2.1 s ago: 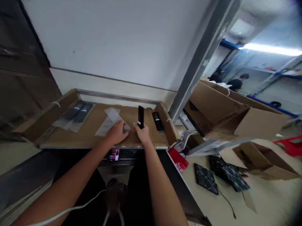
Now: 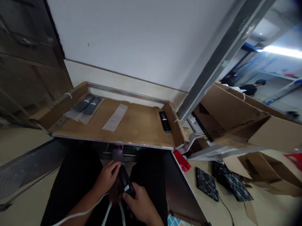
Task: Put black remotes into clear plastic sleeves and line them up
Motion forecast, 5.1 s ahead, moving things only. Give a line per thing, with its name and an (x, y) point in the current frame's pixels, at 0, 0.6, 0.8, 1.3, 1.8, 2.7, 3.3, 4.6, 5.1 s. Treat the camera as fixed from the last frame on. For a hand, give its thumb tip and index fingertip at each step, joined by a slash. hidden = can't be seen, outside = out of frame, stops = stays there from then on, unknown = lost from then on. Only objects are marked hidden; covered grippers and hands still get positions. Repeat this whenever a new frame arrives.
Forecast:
black remote: (126, 182) (129, 193) (128, 193) (125, 189) (125, 187) (125, 183) (124, 179) (134, 192) (133, 197)
clear plastic sleeve: (118, 156) (113, 167) (114, 168) (117, 167) (117, 167) (118, 170) (118, 171) (133, 189) (133, 195)
left hand: (120, 165)/(123, 165) (116, 176)/(121, 173) (116, 176)/(121, 173) (119, 176)/(122, 178) (119, 176)/(121, 175) (121, 182)/(124, 179) (123, 182)/(124, 182) outside (123, 170)/(127, 180)
right hand: (124, 195)/(125, 194) (126, 200)/(127, 199) (125, 202)/(126, 199) (121, 204)/(123, 173) (121, 201)/(123, 177) (122, 186)/(128, 178) (125, 179)/(125, 177) (134, 184)/(127, 181) (134, 195)/(114, 195)

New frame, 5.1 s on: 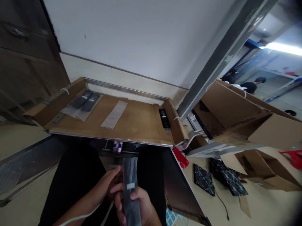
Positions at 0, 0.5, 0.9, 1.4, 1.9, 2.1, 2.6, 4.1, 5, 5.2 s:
black remote: (131, 193) (124, 189) (121, 189) (120, 190) (95, 112) (96, 106) stops
clear plastic sleeve: (131, 191) (124, 189) (121, 188) (119, 188) (93, 115) (95, 109) stops
black remote: (164, 118) (164, 118) (164, 118) (164, 118) (164, 118) (164, 118) (163, 116) (155, 114) (146, 122) (145, 125)
clear plastic sleeve: (115, 114) (115, 114) (115, 114) (115, 114) (115, 114) (115, 114) (115, 114) (116, 115) (125, 111) (124, 109)
left hand: (121, 167)/(126, 177) (117, 164)/(119, 175) (112, 163)/(112, 172) (116, 166)/(117, 174) (105, 104)/(98, 102) (103, 105)/(99, 95) (103, 105)/(104, 104) (119, 128)/(118, 128) (131, 123)/(133, 123) (131, 121)/(133, 120)
right hand: (132, 192)/(112, 192) (123, 218)/(117, 203) outside/(121, 197) outside/(118, 198) (126, 211)/(122, 191) (126, 208)/(122, 191) (157, 123)/(161, 118) (152, 121)/(154, 120) (147, 123)/(147, 125) (146, 126)/(145, 127)

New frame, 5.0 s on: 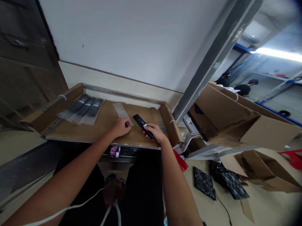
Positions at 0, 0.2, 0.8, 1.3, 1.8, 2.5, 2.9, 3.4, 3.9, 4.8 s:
black remote: (143, 126) (142, 129) (141, 131) (141, 131) (139, 129) (135, 128) (132, 126) (130, 123) (127, 121) (123, 117)
left hand: (128, 127)/(130, 126) (128, 125)/(131, 124) (128, 123)/(130, 120) (127, 124)/(131, 120) (128, 122)/(131, 120) (132, 124)/(134, 123) (129, 123)/(130, 120) (129, 123)/(130, 120) (130, 126)/(132, 123) (131, 129)/(134, 125)
right hand: (144, 127)/(144, 129) (143, 129)/(142, 131) (142, 133)/(141, 134) (141, 131)/(142, 133) (139, 130)/(138, 125) (131, 126)/(132, 123) (133, 133)/(131, 123) (132, 133)/(136, 125) (131, 130)/(133, 125) (131, 128)/(132, 125)

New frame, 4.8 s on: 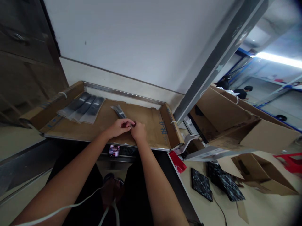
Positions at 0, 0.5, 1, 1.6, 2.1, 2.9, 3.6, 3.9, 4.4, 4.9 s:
black remote: (124, 117) (123, 117) (127, 127) (108, 161) (106, 173) (113, 180) (113, 182) (112, 183) (112, 183) (114, 181)
clear plastic sleeve: (122, 116) (124, 117) (127, 129) (110, 164) (108, 175) (115, 186) (114, 185) (114, 186) (114, 186) (115, 183)
left hand: (131, 129)/(134, 125) (125, 117)/(123, 120) unknown
right hand: (131, 128)/(132, 125) (132, 121)/(132, 125) (131, 139)/(132, 141) (120, 178)/(119, 180) (116, 187)/(115, 192) (113, 183)/(110, 184) (112, 190)/(111, 185) (111, 192)/(110, 187) (111, 191)/(110, 187) (113, 188)/(111, 185)

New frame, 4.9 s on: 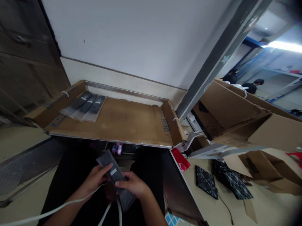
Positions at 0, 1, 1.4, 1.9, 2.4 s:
black remote: (116, 178) (103, 107) stops
clear plastic sleeve: (117, 180) (102, 110) stops
left hand: (113, 165)/(114, 166) (109, 113)/(108, 110) (110, 114)/(110, 109) (113, 120)/(112, 122) (112, 120)/(112, 122)
right hand: (116, 185)/(113, 182) (122, 174)/(117, 173) (119, 174)/(116, 174) (117, 175)/(117, 175) (116, 175)/(117, 176)

